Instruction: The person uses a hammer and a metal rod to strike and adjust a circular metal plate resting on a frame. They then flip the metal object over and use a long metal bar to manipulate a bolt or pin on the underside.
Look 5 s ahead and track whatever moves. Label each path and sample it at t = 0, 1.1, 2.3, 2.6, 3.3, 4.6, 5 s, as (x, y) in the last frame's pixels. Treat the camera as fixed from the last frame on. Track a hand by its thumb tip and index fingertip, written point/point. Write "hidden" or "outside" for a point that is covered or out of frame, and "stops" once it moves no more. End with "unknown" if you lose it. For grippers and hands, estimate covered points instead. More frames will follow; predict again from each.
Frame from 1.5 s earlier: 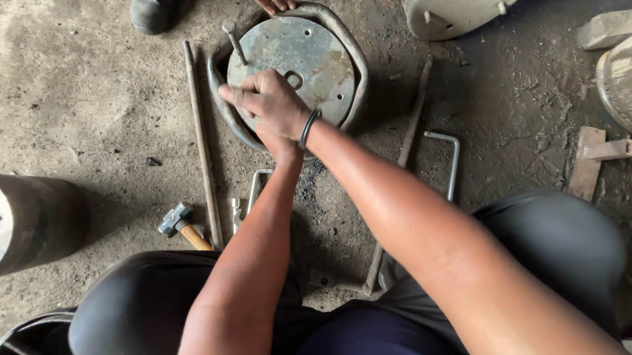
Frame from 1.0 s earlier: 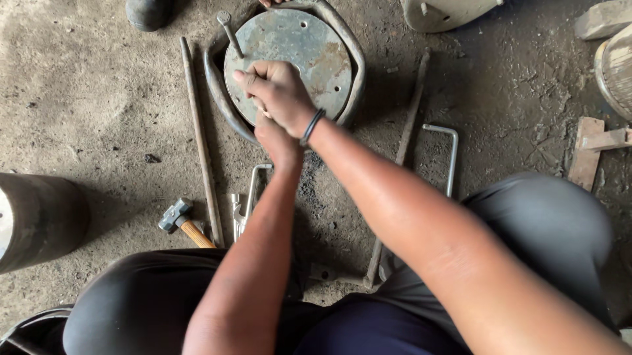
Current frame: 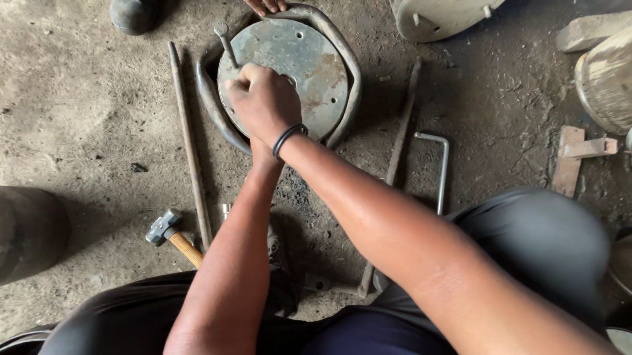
left hand: (284, 110)/(279, 96) (267, 128)/(268, 128) (276, 123)/(273, 118) (279, 116)/(283, 118) (281, 124)/(270, 117) (275, 124)/(271, 125) (265, 127)/(263, 125)
right hand: (231, 80)/(236, 88) (267, 116)/(286, 117) (270, 112)/(278, 107) (269, 117)/(279, 111) (276, 110)/(281, 99) (270, 106)/(279, 110) (267, 113)/(282, 106)

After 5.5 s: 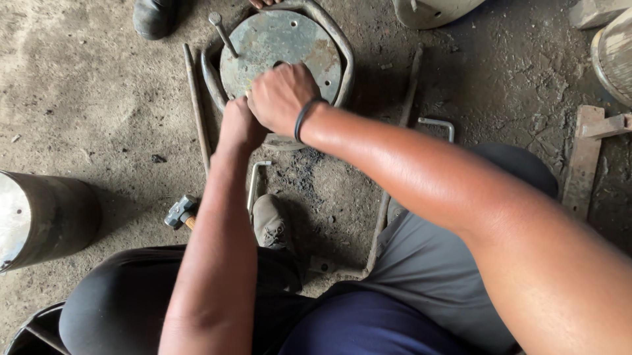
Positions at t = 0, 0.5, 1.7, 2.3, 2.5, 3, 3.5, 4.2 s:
left hand: (266, 108)/(264, 112) (270, 106)/(269, 110) (269, 103)/(267, 108) (263, 104)/(259, 99) (262, 101)/(265, 106) (266, 103)/(265, 107) (275, 90)/(277, 86) (268, 109)/(259, 97)
right hand: (261, 87)/(275, 103) (271, 86)/(283, 100) (265, 89)/(278, 88) (264, 92)/(268, 84) (261, 93)/(265, 84) (268, 86)/(271, 90) (255, 90)/(270, 87) (260, 96)/(283, 96)

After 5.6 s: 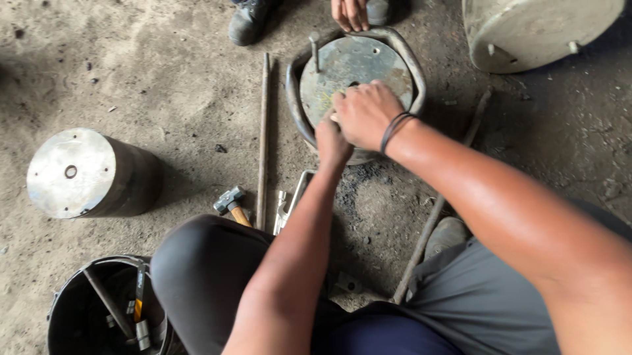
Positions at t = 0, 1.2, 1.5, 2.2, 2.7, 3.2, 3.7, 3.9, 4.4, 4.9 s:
metal drum with round plate: (355, 93) (355, 93) (346, 98) (340, 108) (332, 132) (336, 127) (342, 96) (345, 101) (368, 81) (352, 94)
long steel bolt: hidden (343, 126) (349, 129) (362, 134) (370, 137) hidden hidden hidden hidden (384, 81)
left hand: (351, 117)/(346, 109) (367, 98)/(360, 94) (365, 91)/(360, 101) (369, 111)/(364, 134) (369, 106)/(368, 114) (292, 75)/(297, 102) (342, 74)/(348, 101) (397, 86)/(397, 101) (332, 76)/(324, 75) (313, 102)/(306, 105)
right hand: (336, 112)/(347, 106) (445, 102)/(464, 104) (464, 157)/(478, 154) (388, 125)/(384, 142) (368, 125)/(368, 140) (369, 111)/(356, 126) (394, 18)/(389, 32) (407, 25)/(403, 35) (395, 67)/(404, 65) (373, 77)/(377, 91)

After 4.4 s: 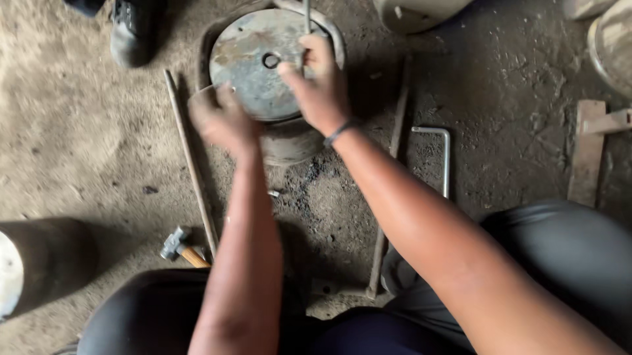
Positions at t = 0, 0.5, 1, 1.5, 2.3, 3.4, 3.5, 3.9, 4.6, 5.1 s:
metal drum with round plate: (272, 79) (267, 93) (319, 81) (350, 94) (391, 104) (306, 76) (270, 75) (263, 76) (266, 67) (260, 69)
long metal bar with end bracket: (392, 163) (392, 163) (392, 163) (392, 163) (392, 163) (392, 163) (392, 163) (392, 163) (404, 151) (386, 154)
long steel bolt: hidden (302, 75) (414, 118) (435, 141) hidden hidden hidden hidden hidden (363, 80)
left hand: (223, 92)/(214, 92) (220, 123)/(215, 125) (263, 106)/(249, 112) (284, 102)/(283, 105) (347, 67)/(338, 63) (246, 35)/(253, 40) (209, 40)/(220, 46) (212, 28)/(197, 20) (288, 93)/(244, 23) (288, 94)/(243, 25)
right hand: (288, 63)/(298, 56) (270, 79)/(282, 93) (430, 71)/(427, 98) (481, 125)/(472, 134) (457, 171)/(454, 174) (404, 119)/(395, 123) (381, 106)/(373, 107) (371, 102)/(363, 108) (391, 176)/(397, 178) (375, 180)/(387, 178)

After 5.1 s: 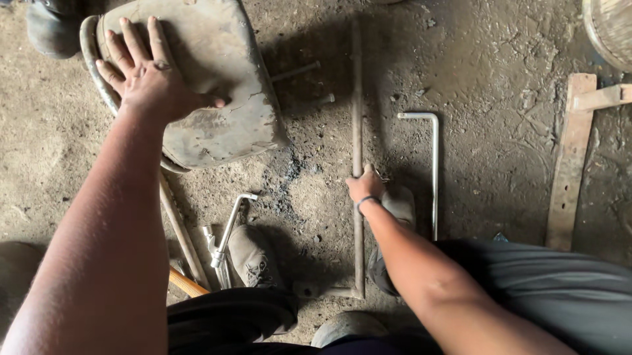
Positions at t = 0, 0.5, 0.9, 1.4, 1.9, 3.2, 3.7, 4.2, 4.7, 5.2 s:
metal drum with round plate: (183, 79) (183, 76) (185, 73) (195, 94) (186, 84) (192, 52) (199, 11) (191, 19) (195, 5) (193, 25)
long metal bar with end bracket: (357, 158) (325, 145) (305, 140) (301, 148) (316, 119) (316, 119) (316, 119) (316, 119) (316, 119) (337, 122)
long steel bolt: (314, 102) (314, 102) (314, 102) (314, 102) hidden hidden (304, 62) (301, 46) (301, 67) (312, 74)
left hand: (226, 107)/(145, 18) (225, 105)/(142, 16) (230, 112)/(144, 25) (208, 121)/(146, 78) (75, 48)/(101, 53) (80, 41)/(107, 31) outside outside outside outside/(113, 3)
right hand: (349, 178)/(361, 174) (321, 162)/(328, 173) (303, 159)/(313, 165) (299, 180)/(316, 172) (339, 93)/(326, 104) (332, 24)/(329, 39) (345, 49)/(339, 62) (332, 17)/(330, 29) (334, 50)/(330, 56) (335, 124)/(347, 130)

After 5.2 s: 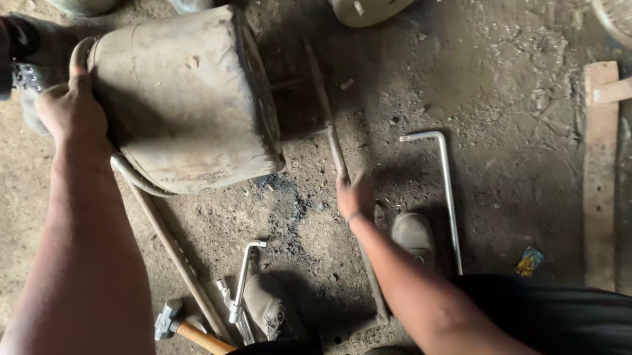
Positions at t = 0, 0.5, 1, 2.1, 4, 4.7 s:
metal drum with round plate: (182, 101) (217, 132) (202, 135) (207, 179) (152, 219) (152, 219)
long metal bar with end bracket: (343, 177) (323, 194) (317, 192) (315, 187) stops
large L-shaped steel wrench: (449, 192) (449, 192) (449, 192) (449, 192) (250, 198) (247, 176)
long steel bolt: (308, 123) (324, 129) stops
left hand: (80, 68)/(97, 96) (91, 96)/(110, 138) (83, 112)/(106, 139) (109, 136)/(107, 141) unknown
right hand: (340, 171)/(354, 176) (320, 206)/(329, 206) (315, 209)/(324, 202) (393, 181)/(402, 183) (203, 140)/(222, 145) (255, 212)/(260, 191)

